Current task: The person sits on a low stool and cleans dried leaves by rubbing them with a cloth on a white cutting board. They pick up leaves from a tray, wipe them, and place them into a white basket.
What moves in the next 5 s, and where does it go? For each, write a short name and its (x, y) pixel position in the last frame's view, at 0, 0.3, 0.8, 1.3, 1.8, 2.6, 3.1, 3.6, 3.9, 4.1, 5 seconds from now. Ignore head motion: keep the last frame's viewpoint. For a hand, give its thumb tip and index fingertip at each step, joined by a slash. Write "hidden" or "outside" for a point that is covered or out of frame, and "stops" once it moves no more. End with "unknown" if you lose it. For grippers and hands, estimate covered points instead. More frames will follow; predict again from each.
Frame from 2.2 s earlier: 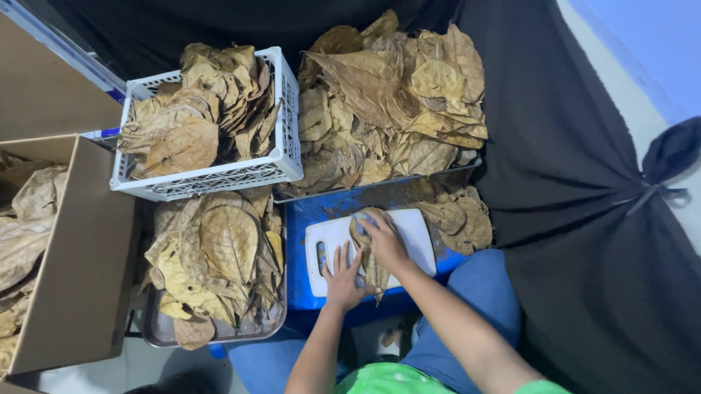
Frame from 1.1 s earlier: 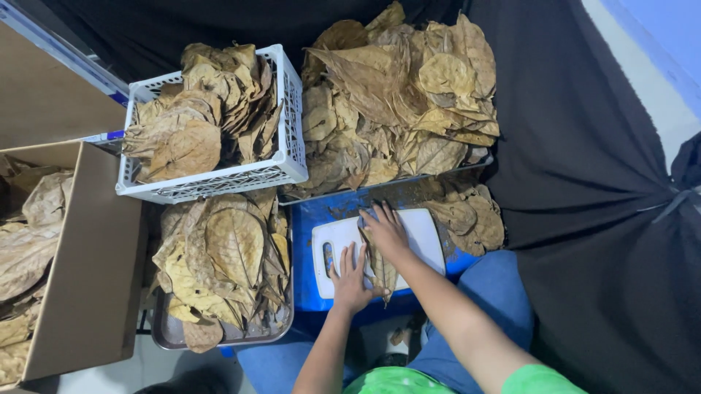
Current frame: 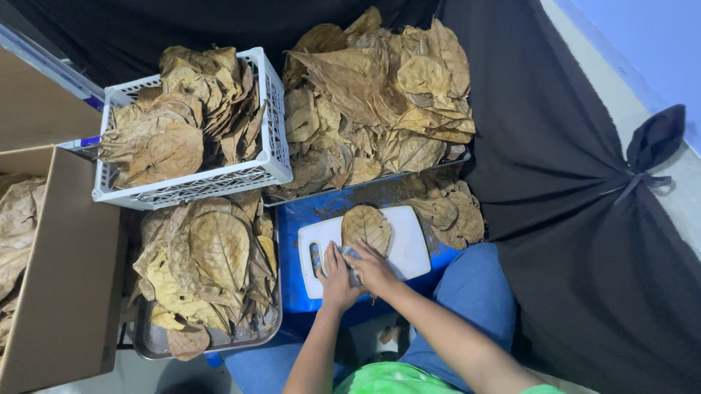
blue-grey cloth: (350, 255) (340, 232) (360, 243) (359, 265) (339, 226) (371, 273) (361, 226) (363, 236) (370, 274) (367, 268) (372, 217)
left hand: (374, 288)/(338, 245) (375, 285)/(337, 244) (379, 288)/(344, 246) (370, 287)/(341, 244) (377, 287)/(343, 243) (372, 289)/(349, 245) (376, 288)/(349, 245) (372, 285)/(350, 244) (363, 278)/(346, 244) (362, 279)/(346, 245) (377, 284)/(348, 244)
right hand: (352, 265)/(342, 258) (342, 241)/(331, 231) (361, 252)/(345, 243) (367, 276)/(350, 265) (348, 234)/(336, 227) (375, 279)/(362, 272) (367, 238)/(354, 224) (369, 247)/(352, 235) (373, 287)/(358, 274) (377, 285)/(358, 267) (373, 221)/(366, 209)

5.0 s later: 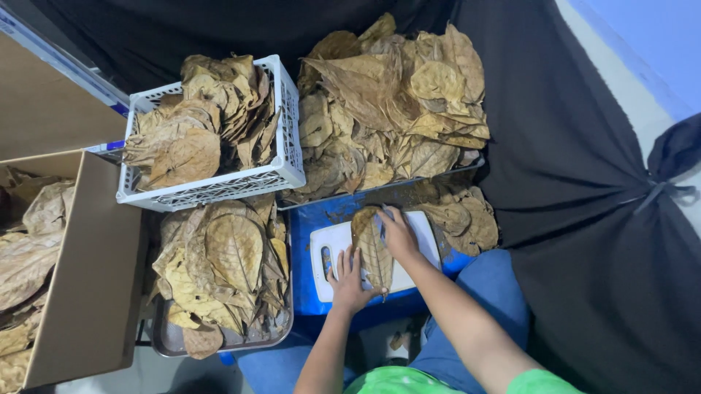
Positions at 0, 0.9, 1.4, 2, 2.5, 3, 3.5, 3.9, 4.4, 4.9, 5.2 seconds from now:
blue-grey cloth: (383, 221) (380, 257) (394, 223) (375, 274) (376, 241) (368, 218) (375, 270) (368, 254) (352, 228) (380, 276) (375, 269)
right hand: (384, 226)/(377, 213) (376, 268)/(376, 248) (389, 231)/(391, 213) (379, 284)/(366, 278) (374, 258)/(363, 236) (370, 228)/(358, 218) (377, 284)/(366, 267) (366, 267)/(354, 249) (359, 238)/(343, 225) (390, 283)/(372, 282) (383, 285)/(368, 275)

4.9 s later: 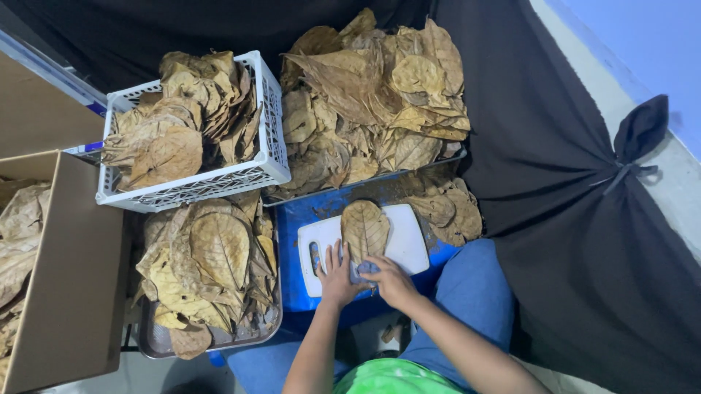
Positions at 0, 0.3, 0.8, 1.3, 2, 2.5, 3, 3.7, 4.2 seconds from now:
blue-grey cloth: (368, 270) (363, 263) (344, 231) (361, 238) (365, 236) (357, 213) (367, 272) (374, 222) (394, 214)
right hand: (378, 277)/(360, 277) (372, 279)/(357, 269) (349, 243)/(333, 234) (361, 243)/(346, 243) (362, 253)/(352, 233) (360, 234)/(346, 217) (361, 293)/(357, 269) (361, 232)/(371, 210) (368, 216)/(362, 198)

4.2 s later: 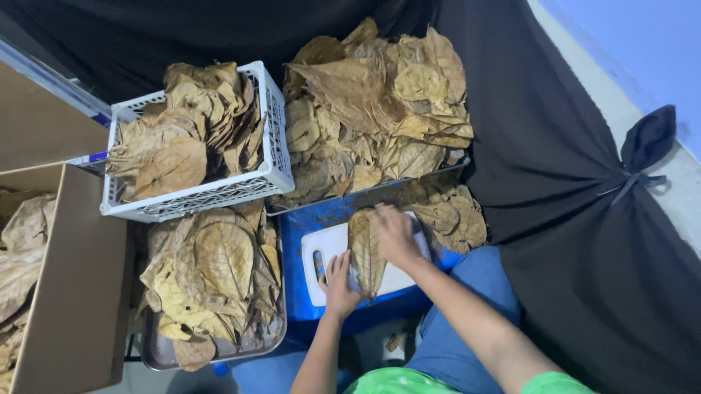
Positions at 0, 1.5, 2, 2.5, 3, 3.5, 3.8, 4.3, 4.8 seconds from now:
blue-grey cloth: (400, 222) (369, 284) (364, 261) (368, 224) (377, 254) (364, 256) (362, 231) (367, 233) (374, 269)
left hand: (372, 294)/(350, 252) (370, 294)/(363, 264) (370, 287)/(353, 258) (371, 286)/(352, 258) (371, 287)/(353, 259) (370, 287)/(354, 259) (371, 286)/(353, 258) (372, 290)/(359, 262) (370, 287)/(361, 259)
right hand: (374, 224)/(367, 206) (377, 295)/(361, 280) (372, 271)/(368, 249) (376, 238)/(367, 217) (389, 258)/(380, 236) (366, 280)/(361, 255) (365, 248)/(355, 230) (375, 241)/(361, 231) (377, 286)/(367, 265)

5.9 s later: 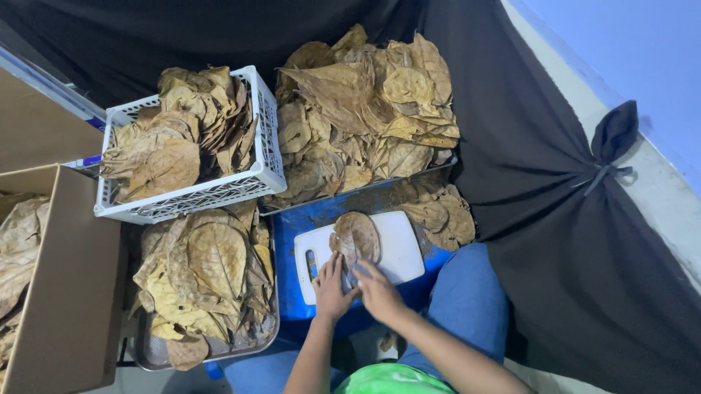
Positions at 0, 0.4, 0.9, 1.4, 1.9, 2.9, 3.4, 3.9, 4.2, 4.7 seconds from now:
blue-grey cloth: (358, 273) (356, 277) (350, 232) (351, 243) (351, 265) (348, 252) (347, 263) (336, 237) (349, 258) (361, 255)
right hand: (362, 282)/(353, 270) (364, 292)/(349, 276) (349, 249)/(342, 231) (355, 252)/(346, 237) (348, 278)/(343, 264) (356, 259)/(339, 249) (345, 274)/(340, 265) (343, 249)/(332, 242) (355, 264)/(342, 258) (358, 288)/(354, 253)

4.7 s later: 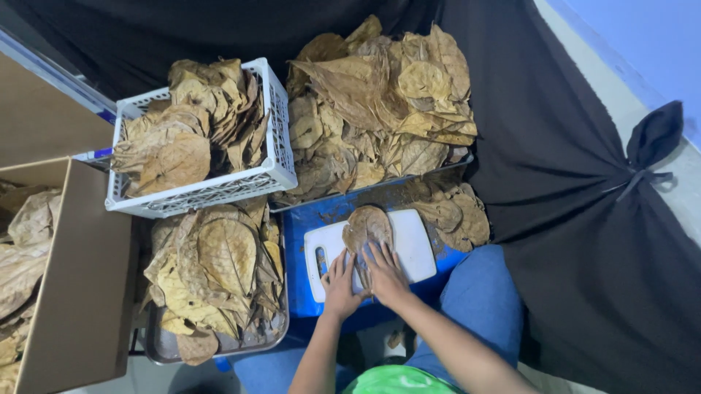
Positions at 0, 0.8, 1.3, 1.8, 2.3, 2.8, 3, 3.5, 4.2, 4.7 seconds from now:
blue-grey cloth: (371, 254) (359, 251) (384, 246) (391, 217) (404, 234) stops
small oval dried leaf: (367, 241) (369, 240) (369, 243) (372, 246) (372, 244) (372, 241) (321, 225) (217, 259) (216, 265) (216, 265)
left hand: (375, 291)/(355, 254) (373, 291)/(360, 270) (378, 293)/(356, 251) (378, 292)/(359, 253) (384, 282)/(365, 255) (356, 267)/(347, 249) (374, 291)/(360, 268) (377, 285)/(361, 255) (369, 279)/(358, 251) (370, 277)/(359, 249)
right hand: (368, 288)/(364, 252) (369, 268)/(354, 252) (381, 264)/(381, 241) (396, 229)/(391, 212) (394, 273)/(383, 249) (369, 266)/(366, 239) (334, 271)/(324, 251) (257, 291)/(209, 282) (306, 85)/(322, 50) (311, 81)/(315, 77)

